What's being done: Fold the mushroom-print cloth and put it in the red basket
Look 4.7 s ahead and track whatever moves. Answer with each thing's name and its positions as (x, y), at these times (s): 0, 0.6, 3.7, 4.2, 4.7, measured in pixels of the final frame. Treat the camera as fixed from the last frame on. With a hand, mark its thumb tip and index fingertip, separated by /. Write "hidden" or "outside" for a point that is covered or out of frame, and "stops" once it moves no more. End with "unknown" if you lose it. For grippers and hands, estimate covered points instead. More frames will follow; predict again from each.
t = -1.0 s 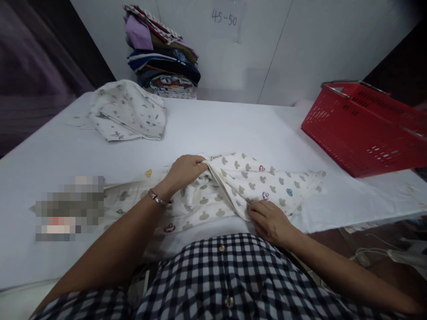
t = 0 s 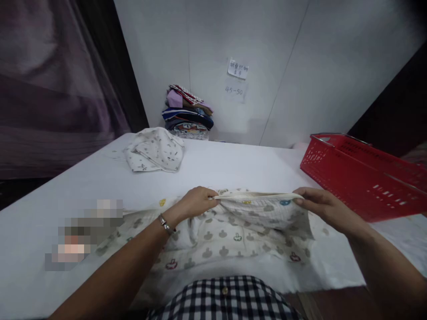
white mushroom-print cloth: (223, 229) (225, 231) hidden (226, 135) (251, 141)
left hand: (217, 202)/(215, 207) (223, 213)/(219, 218) unknown
right hand: (296, 200)/(291, 203) (299, 172)/(297, 173) unknown

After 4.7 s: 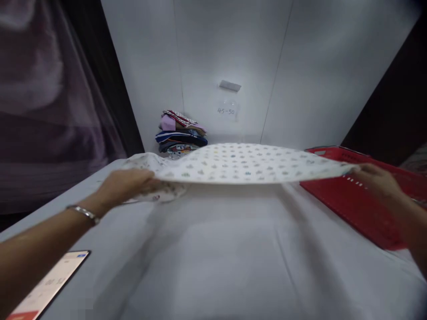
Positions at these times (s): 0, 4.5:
white mushroom-print cloth: (240, 164) (233, 227)
left hand: (157, 181)/(144, 181) (126, 259)/(120, 268)

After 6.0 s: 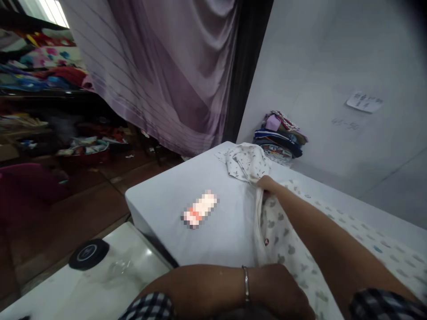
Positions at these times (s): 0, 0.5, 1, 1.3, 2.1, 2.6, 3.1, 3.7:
white mushroom-print cloth: (340, 231) (282, 214) (264, 206) (263, 207) (287, 211) (291, 211) (301, 218) (311, 221)
smartphone with lit screen: (200, 209) (200, 209) (200, 209) (200, 209) (200, 209) (203, 209) (201, 207) (168, 195)
left hand: outside (249, 178)/(238, 177) (229, 167)/(220, 172) (225, 177)/(218, 180) (218, 167)/(219, 172) (210, 217)/(202, 196) (204, 212)/(198, 194) (175, 197)/(167, 183)
right hand: (252, 175)/(253, 175) (269, 133)/(267, 130) (249, 149)/(247, 149) (237, 154)/(238, 154) (235, 217)/(235, 200) (237, 213)/(236, 202) (236, 214)/(235, 204) (231, 222)/(224, 213)

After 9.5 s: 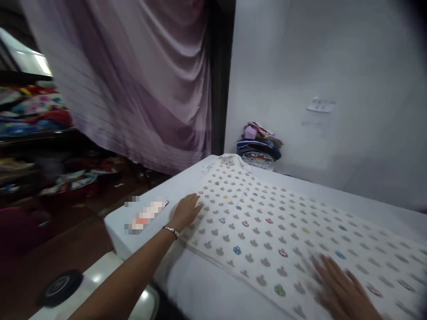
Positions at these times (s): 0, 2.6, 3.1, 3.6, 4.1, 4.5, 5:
white mushroom-print cloth: (297, 240) hidden (276, 241) (294, 245) (312, 251) (312, 247) (295, 239)

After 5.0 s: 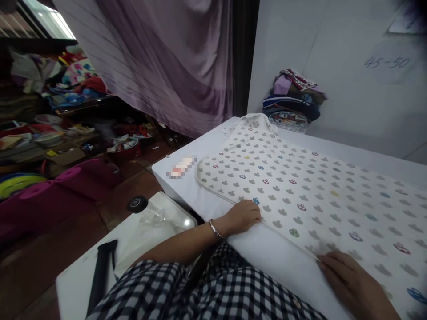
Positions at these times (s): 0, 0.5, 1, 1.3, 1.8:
white mushroom-print cloth: (317, 194) (317, 193) (313, 190) (305, 185) (299, 178)
left hand: (262, 221)/(259, 222) (233, 201)/(235, 201) (228, 200)/(228, 203) (228, 202)/(228, 203) (224, 198)/(222, 200)
right hand: (323, 270)/(319, 262) (296, 245)/(292, 241) (291, 241)/(287, 243) (280, 237)/(279, 234) (256, 217)/(257, 220)

